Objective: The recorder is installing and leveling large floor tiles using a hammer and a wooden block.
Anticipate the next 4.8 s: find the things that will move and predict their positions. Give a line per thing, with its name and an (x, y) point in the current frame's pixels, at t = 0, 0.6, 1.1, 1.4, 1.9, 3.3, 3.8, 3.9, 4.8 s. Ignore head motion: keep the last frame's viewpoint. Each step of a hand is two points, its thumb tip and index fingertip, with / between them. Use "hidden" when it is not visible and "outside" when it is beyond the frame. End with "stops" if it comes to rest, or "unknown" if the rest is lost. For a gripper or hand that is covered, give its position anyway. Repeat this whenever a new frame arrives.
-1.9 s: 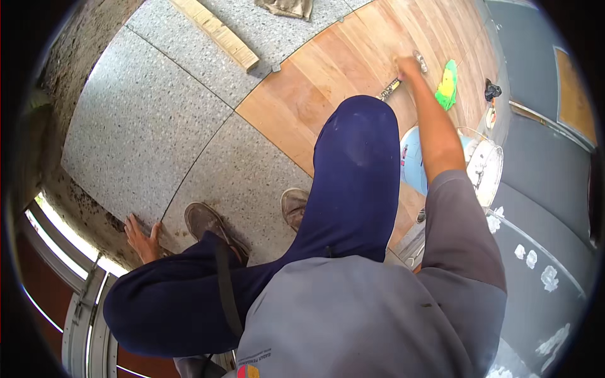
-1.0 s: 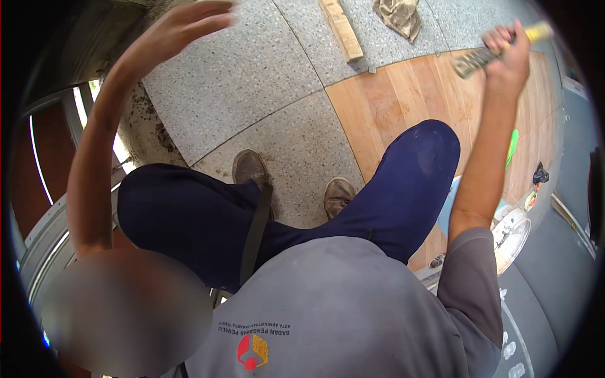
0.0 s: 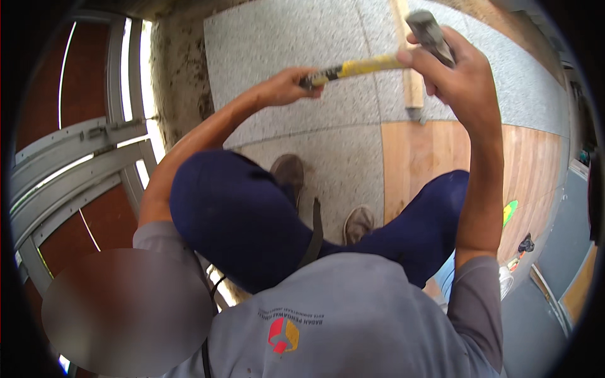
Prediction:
yellow-handled hammer: (378, 64) (299, 90) (297, 95) (307, 91) (304, 93) (226, 106) (236, 118) (236, 117) (220, 117)
left hand: (321, 95)/(321, 88) (274, 131)/(255, 97) (296, 124)/(274, 92) unknown
right hand: (404, 54)/(414, 47) (298, 80)/(312, 73) (299, 75)/(310, 68) (315, 65)/(325, 59) (309, 69)/(319, 62) (228, 115)/(224, 96) (239, 105)/(233, 89) (241, 107)/(234, 89) (226, 118)/(229, 109)

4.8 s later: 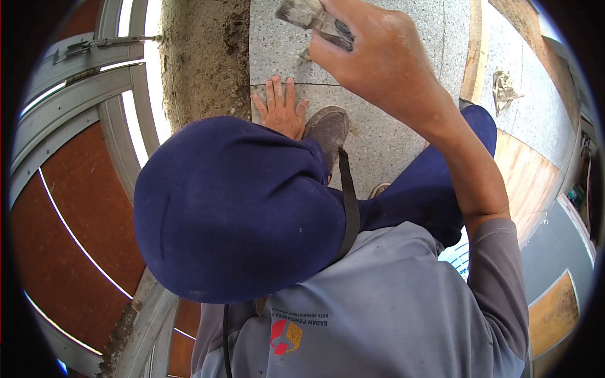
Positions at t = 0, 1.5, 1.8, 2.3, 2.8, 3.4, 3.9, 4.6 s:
yellow-handled hammer: (314, 28) (336, 29) (346, 36) (388, 57) (358, 33) (310, 30) (297, 22) (365, 38)
left hand: (305, 100)/(289, 80) (291, 104)/(276, 81) (313, 102)/(312, 80) (328, 95)/(332, 77) (323, 101)/(321, 79) (306, 100)/(293, 75) (305, 101)/(291, 75) (300, 92)/(280, 69)
right hand: (324, 33)/(338, 23) (342, 35)/(358, 26) (354, 44)/(369, 33) (402, 47)/(417, 42) (362, 46)/(377, 40) (317, 58)/(332, 57) (308, 48)/(319, 40) (368, 43)/(382, 37)

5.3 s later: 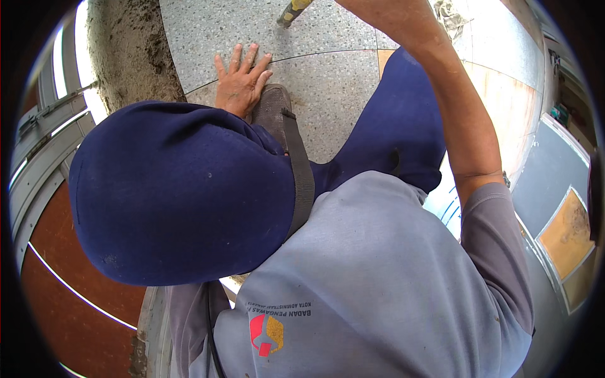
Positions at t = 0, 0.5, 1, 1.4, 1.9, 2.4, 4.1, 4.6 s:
yellow-handled hammer: (298, 6) (211, 4) (181, 15) (177, 16) (183, 9) outside outside hidden
left hand: (267, 73)/(269, 55) (231, 95)/(207, 84) (224, 96)/(201, 86) (224, 97)/(203, 86) (218, 100)/(195, 90) (230, 92)/(212, 77) unknown
right hand: outside (222, 11)/outside (194, 24)/(208, 11) (184, 25)/(199, 11) (192, 19)/(205, 4) (227, 2)/outside unknown

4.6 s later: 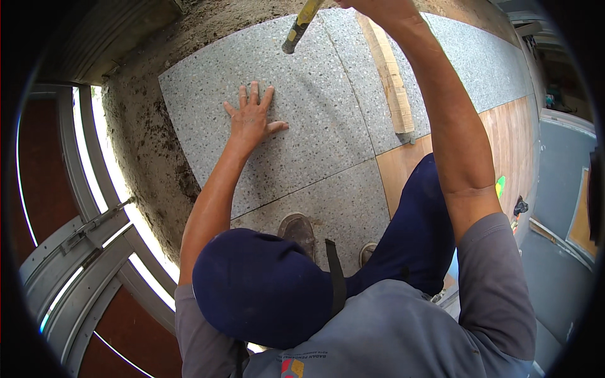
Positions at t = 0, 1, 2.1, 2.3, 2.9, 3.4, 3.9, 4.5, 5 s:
yellow-handled hammer: (307, 14) (295, 11) (273, 6) (273, 18) (284, 16) (287, 9) (283, 10) outside (478, 136)
right hand: outside outside outside outside outside outside outside outside (496, 121)/(492, 98)

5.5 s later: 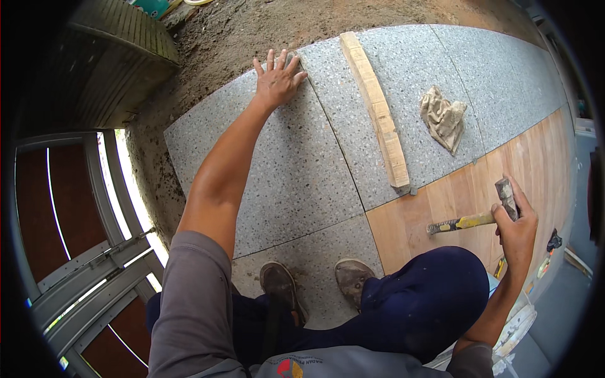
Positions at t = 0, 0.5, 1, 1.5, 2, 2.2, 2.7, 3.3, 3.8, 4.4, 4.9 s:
yellow-handled hammer: (475, 220) (313, 162) (194, 105) (190, 95) (194, 101) (189, 97) (190, 102) (332, 96) (475, 221) (464, 217) (468, 222)
long wooden block: (378, 108) (378, 108) (378, 108) (378, 108) (378, 108) (378, 108) (378, 108) (378, 108) (378, 108) (378, 108) (376, 91)
left hand: (304, 71)/(295, 50) (290, 112)/(270, 88) (283, 161)/(250, 131) unknown
right hand: (501, 208)/(507, 176) (430, 78)/(428, 11) (184, 67)/(170, 56) (181, 55)/(168, 47) (185, 60)/(175, 51) (176, 50)/(169, 45) (179, 55)/(173, 50) (399, 5)/outside (479, 212)/(473, 194) (463, 201)/(464, 191) (376, 89)/(382, 87)

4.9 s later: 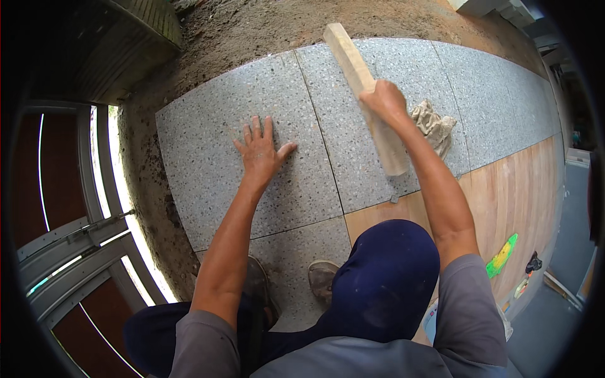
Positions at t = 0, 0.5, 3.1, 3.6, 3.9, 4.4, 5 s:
long wooden block: (369, 96) (392, 61) (342, 54) (372, 46) (402, 97) (403, 156) (388, 164)
right hand: (369, 95)/(375, 94) (405, 59)/(400, 56) (357, 96)/(353, 80) (368, 31)/(367, 25) (395, 94)/(391, 90) (412, 154)/(402, 143) (395, 167)/(387, 158)

